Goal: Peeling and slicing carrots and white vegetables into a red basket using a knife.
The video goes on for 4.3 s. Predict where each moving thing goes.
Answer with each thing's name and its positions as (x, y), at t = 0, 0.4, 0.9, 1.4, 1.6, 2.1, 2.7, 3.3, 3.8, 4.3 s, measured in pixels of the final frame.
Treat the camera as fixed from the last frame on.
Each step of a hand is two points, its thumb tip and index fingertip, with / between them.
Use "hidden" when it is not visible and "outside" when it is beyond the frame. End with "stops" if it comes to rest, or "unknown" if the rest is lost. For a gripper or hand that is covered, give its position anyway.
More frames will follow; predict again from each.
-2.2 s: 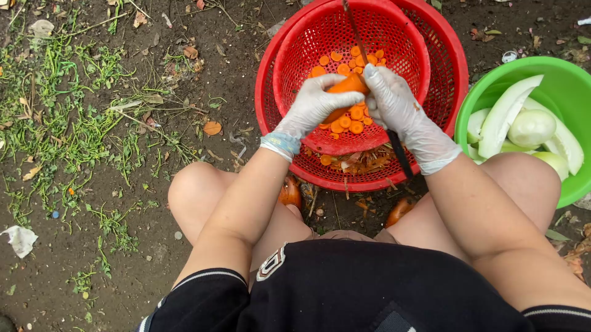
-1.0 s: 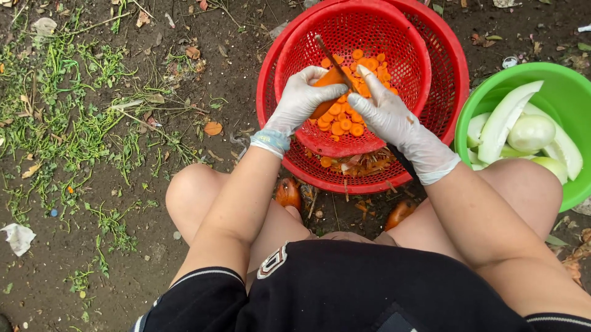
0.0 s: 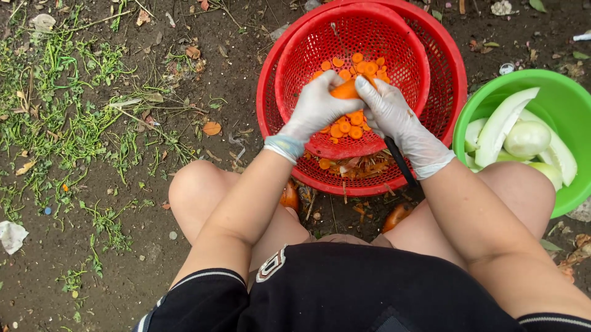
black-handled knife: (371, 101) (361, 107) (364, 104) (378, 109) (377, 98) (364, 108) (367, 93) (365, 106) (381, 88) (362, 107)
peeled carrot: (344, 91) (329, 92) (333, 98) (325, 90) (331, 91) (336, 92) (342, 95) (329, 85) (357, 111) (333, 88)
left hand: (360, 103)/(342, 91) (346, 98)/(333, 85) (349, 104)/(341, 91) (337, 79)/(337, 71) (339, 88)/(338, 75) (343, 84)/(343, 76) (350, 83)/(350, 83) (341, 82)/(335, 72) (365, 102)/(364, 104) (346, 93)/(338, 81)
right hand: (360, 80)/(356, 95) (350, 109)/(349, 80) (351, 101)/(345, 94) (382, 72)/(357, 82) (372, 71)/(372, 66) (343, 111)/(367, 66) (355, 85)/(355, 90) (346, 109)/(356, 72) (373, 72)/(363, 85) (348, 107)/(357, 73)

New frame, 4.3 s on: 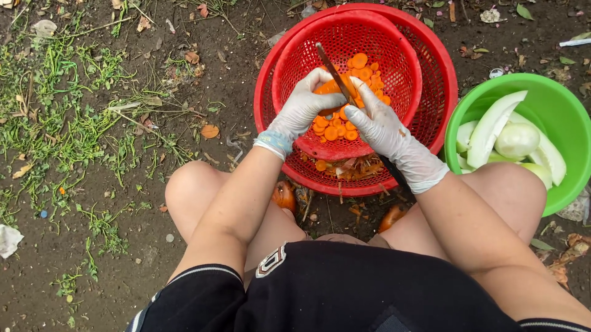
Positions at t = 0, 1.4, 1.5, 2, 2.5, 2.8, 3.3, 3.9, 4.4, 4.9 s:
black-handled knife: (359, 112) (382, 98) (394, 101) (354, 111) (360, 104) (360, 107) (342, 120) (357, 130) (362, 108) (357, 116)
peeled carrot: (331, 93) (378, 129) (357, 104) (332, 92) (345, 98) (348, 103) (321, 98) (346, 106) (357, 96) (351, 112)
left hand: (343, 99)/(335, 86) (381, 143)/(379, 126) (363, 109)/(356, 98) (339, 87)/(336, 70) (346, 87)/(350, 75) (359, 86)/(356, 89) (296, 70)/(320, 87) (329, 91)/(342, 96) (339, 76)/(353, 84) (350, 88)/(354, 95)
right hand: (345, 112)/(354, 79) (379, 73)/(364, 93) (392, 69)/(375, 83) (337, 113)/(354, 72) (340, 105)/(356, 86) (347, 119)/(348, 96) (323, 121)/(340, 81) (338, 138)/(370, 93) (345, 100)/(362, 96) (352, 126)/(359, 112)

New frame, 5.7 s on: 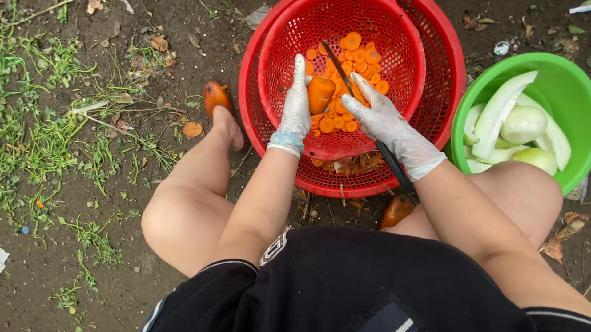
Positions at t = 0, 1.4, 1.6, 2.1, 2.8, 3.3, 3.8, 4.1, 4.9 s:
black-handled knife: (360, 109) (342, 108) (344, 104) (360, 105) (337, 119) (345, 106) (352, 108) (337, 120) (341, 110)
peeled carrot: (319, 94) (335, 95) (335, 91) (320, 97) (325, 92) (336, 96) (322, 93) (320, 91) (335, 92)
left hand: (298, 59)/(323, 81) (331, 65)/(328, 62) (335, 65)/(335, 65) (304, 70)/(319, 85) (307, 72)/(313, 80) (325, 78)/(332, 91) (302, 68)/(316, 80) (294, 72)/(308, 77) (331, 81)/(331, 79)
right hand: (343, 99)/(353, 75) (324, 121)/(340, 68) (327, 114)/(349, 69) (342, 88)/(354, 82) (314, 124)/(350, 80) (328, 105)/(346, 98) (338, 95)/(344, 93) (320, 123)/(343, 89) (324, 110)/(332, 84)

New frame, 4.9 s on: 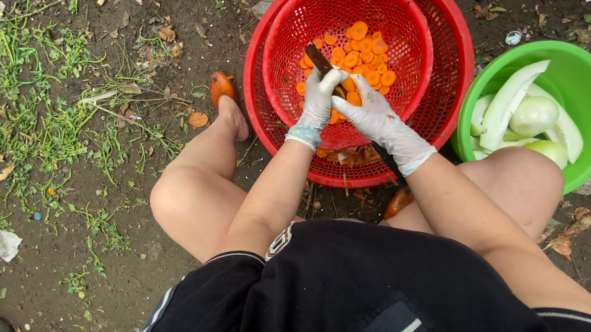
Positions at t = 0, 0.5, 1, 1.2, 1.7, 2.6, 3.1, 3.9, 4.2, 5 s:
black-handled knife: (349, 103) (353, 107) (372, 107) (371, 106) (358, 104) (347, 102) (358, 85) (359, 93) (368, 95) (352, 96)
peeled carrot: (344, 85) (342, 90) (331, 90) (335, 89) (332, 97) (334, 73) (353, 70) (354, 87) (341, 75) (346, 76)
left hand: (340, 73)/(340, 72) (340, 66)/(346, 77) (319, 64)/(336, 77) (330, 74)/(337, 67) (331, 68)/(342, 72) (319, 53)/(327, 59) (339, 53)/(349, 46) (344, 50)/(362, 64) (325, 55)/(342, 56) (325, 53)/(350, 63)
right hand: (332, 102)/(340, 77) (335, 101)/(348, 89) (365, 67)/(354, 76) (364, 64)/(354, 87) (370, 59)/(391, 41) (324, 107)/(349, 57) (341, 79)/(359, 61) (348, 111)/(359, 72) (369, 58)/(358, 58) (329, 99)/(344, 63)

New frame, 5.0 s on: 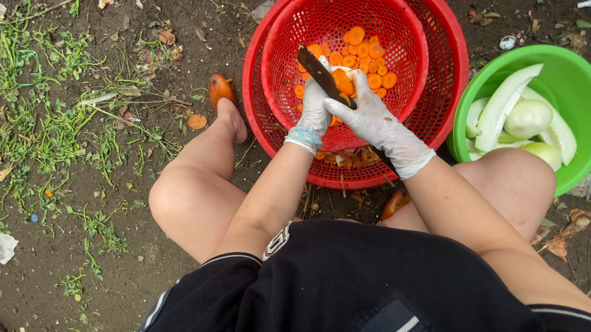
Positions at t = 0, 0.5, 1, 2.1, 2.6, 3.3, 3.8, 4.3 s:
black-handled knife: (347, 104) (344, 109) (347, 108) (352, 100) (353, 104) (357, 109) (344, 110) (361, 100)
peeled carrot: (342, 84) (342, 93) (342, 99) (343, 81) (348, 90) (335, 87) (331, 82) (347, 89)
left hand: (321, 61)/(345, 72) (339, 86)/(341, 85) (332, 65)/(351, 75) (328, 68)/(346, 68) (333, 68)/(351, 74) (323, 70)/(336, 67) (310, 64)/(336, 69) (329, 70)/(356, 77)
right hand: (325, 106)/(339, 72) (327, 121)/(336, 88) (332, 123)/(348, 76) (334, 97)/(349, 76) (332, 111)/(345, 79) (345, 89)/(344, 69) (325, 111)/(348, 69) (343, 81)/(352, 76)

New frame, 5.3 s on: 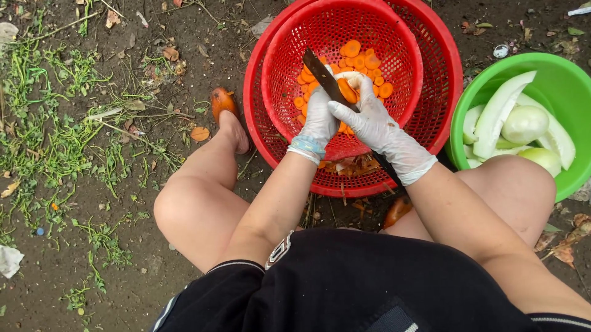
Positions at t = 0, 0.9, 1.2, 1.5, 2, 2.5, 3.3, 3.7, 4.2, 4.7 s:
black-handled knife: (352, 111) (354, 107) (349, 118) (344, 120) (346, 116) (348, 107) (354, 118) (348, 132) (369, 119) (366, 120)
peeled carrot: (344, 91) (335, 102) (336, 95) (330, 92) (333, 89) (345, 93) (354, 108) (347, 118) (343, 110) (338, 94)
left hand: (324, 71)/(348, 78) (314, 67)/(340, 72) (316, 79)/(334, 73) (304, 74)/(336, 71) (308, 71)/(338, 70) (328, 78)/(350, 77) (346, 87)/(345, 100) (339, 99)/(344, 108) (327, 82)/(351, 94) (330, 94)/(340, 79)
right hand: (331, 108)/(342, 77) (339, 120)/(355, 71) (328, 118)/(340, 78) (324, 130)/(345, 81) (326, 126)/(346, 75) (330, 113)/(347, 79) (344, 126)/(362, 114) (341, 140)/(354, 117) (352, 96)/(354, 95) (349, 102)/(347, 82)

